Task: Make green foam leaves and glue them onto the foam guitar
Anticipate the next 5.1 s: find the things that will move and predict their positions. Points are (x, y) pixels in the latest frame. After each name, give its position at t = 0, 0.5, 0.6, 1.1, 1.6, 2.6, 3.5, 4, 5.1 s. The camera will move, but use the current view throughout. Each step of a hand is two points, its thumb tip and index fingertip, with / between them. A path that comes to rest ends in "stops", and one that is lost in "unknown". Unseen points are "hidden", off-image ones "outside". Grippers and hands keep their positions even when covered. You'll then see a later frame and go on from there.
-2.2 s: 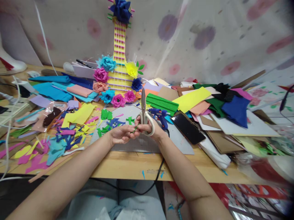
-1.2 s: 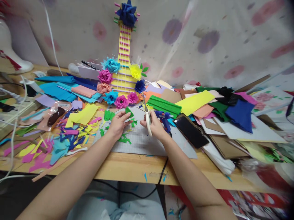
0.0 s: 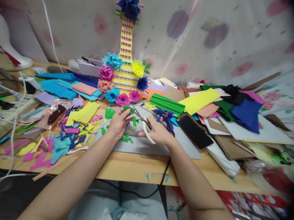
white-handled scissors: (143, 121) (142, 121) (142, 122) (144, 123) (147, 124) (149, 125) (148, 126) (148, 126) (148, 112)
green foam piece trimmed to a leaf: (128, 109) (130, 110) (130, 110) (131, 112) (133, 113) (134, 116) (137, 118) stops
left hand: (131, 110)/(128, 111) (133, 112)/(131, 112) (133, 112)/(131, 112) (135, 113)/(133, 113) (136, 114)/(133, 115) (138, 118)/(132, 119) (141, 121)/(136, 121) (141, 122)/(137, 122) (143, 121)/(139, 121)
right hand: (141, 134)/(147, 127) (139, 133)/(146, 128) (139, 133)/(147, 128) (142, 134)/(149, 130) (144, 134)/(151, 131) (147, 134)/(154, 132) (146, 136)/(151, 132) (145, 136)/(150, 132) (139, 123)/(145, 118)

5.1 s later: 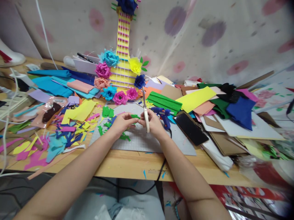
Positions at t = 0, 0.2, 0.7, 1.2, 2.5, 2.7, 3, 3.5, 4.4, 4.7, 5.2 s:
white-handled scissors: (145, 110) (145, 111) (144, 122) (144, 122) (147, 112) (148, 112) (154, 110) (150, 112) (146, 123) (147, 123) (149, 124)
green foam piece trimmed to a leaf: (135, 117) (134, 116) (128, 111) (128, 113) (138, 121) (139, 123) (140, 116) (134, 114) (132, 113) (132, 114) (133, 116)
left hand: (139, 119)/(136, 119) (138, 118)/(134, 119) (130, 111)/(128, 112) (132, 112)/(130, 113) (138, 122)/(139, 120) (139, 125)/(140, 122) (140, 117)/(137, 116) (137, 115)/(132, 117) (135, 115)/(131, 117) (136, 116)/(131, 117) (136, 118)/(131, 119)
right hand: (136, 121)/(142, 116) (137, 122)/(142, 117) (141, 133)/(145, 129) (140, 133)/(145, 129) (143, 115)/(142, 119) (141, 120)/(142, 119) (143, 114)/(148, 113) (144, 120)/(146, 119) (143, 132)/(147, 130) (144, 133)/(148, 130) (147, 135)/(151, 131)

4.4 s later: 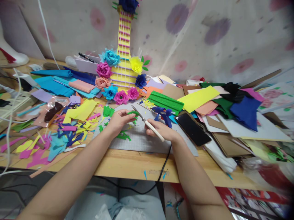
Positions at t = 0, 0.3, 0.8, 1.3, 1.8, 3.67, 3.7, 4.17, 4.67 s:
white-handled scissors: (147, 123) (147, 122) (150, 124) (152, 127) (148, 115) hidden hidden (144, 107) (149, 110)
green foam piece trimmed to a leaf: (133, 113) (133, 113) (134, 116) (134, 119) (141, 122) hidden hidden (135, 111) (131, 113)
left hand: (136, 115)/(131, 117) (136, 115)/(132, 117) (137, 118)/(131, 119) (138, 123)/(131, 122) (144, 126)/(138, 126) (119, 128)/(126, 121) (119, 125)/(125, 119) (137, 111)/(132, 106) (129, 113)/(127, 105)
right hand: (143, 132)/(148, 130) (145, 133)/(149, 130) (148, 135)/(152, 131) (153, 138)/(157, 134) (142, 128)/(145, 122) unknown

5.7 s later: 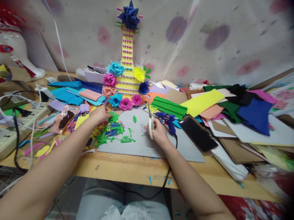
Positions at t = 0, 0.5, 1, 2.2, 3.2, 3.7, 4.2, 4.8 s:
bunch of green foam leaves: (112, 116) (108, 108) (139, 125) (145, 128) (146, 129) (144, 126) stops
left hand: (113, 116)/(108, 111) (110, 110)/(106, 108) (143, 128)/(138, 122) (120, 111)/(117, 105) (144, 127)/(141, 121) (123, 119)/(122, 116) unknown

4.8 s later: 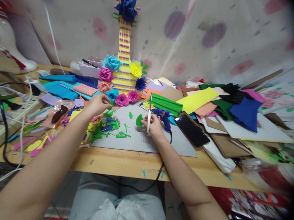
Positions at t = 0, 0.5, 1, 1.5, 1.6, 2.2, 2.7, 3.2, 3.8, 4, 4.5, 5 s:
left hand: (112, 106)/(109, 103) (142, 121)/(138, 119) (141, 121)/(138, 118) (114, 112)/(112, 110) (111, 114)/(108, 112) (103, 113)/(105, 108) (112, 113)/(109, 111) (127, 111)/(124, 107) (137, 119)/(140, 117) (137, 123)/(142, 117) (140, 122)/(141, 118) (141, 121)/(140, 116)

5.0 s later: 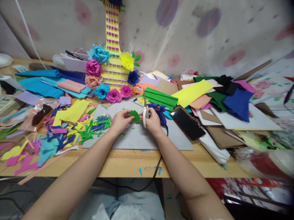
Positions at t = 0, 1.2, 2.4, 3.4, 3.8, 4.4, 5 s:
bunch of green foam leaves: (135, 116) (136, 118) (129, 113) (135, 119) (136, 120) (134, 117) (133, 119)
left hand: (135, 117)/(134, 113) (135, 120)/(136, 111) (133, 115)/(129, 109) (136, 116)/(134, 113) (138, 117)/(136, 113) (136, 113)/(133, 105) (131, 108)/(135, 110)

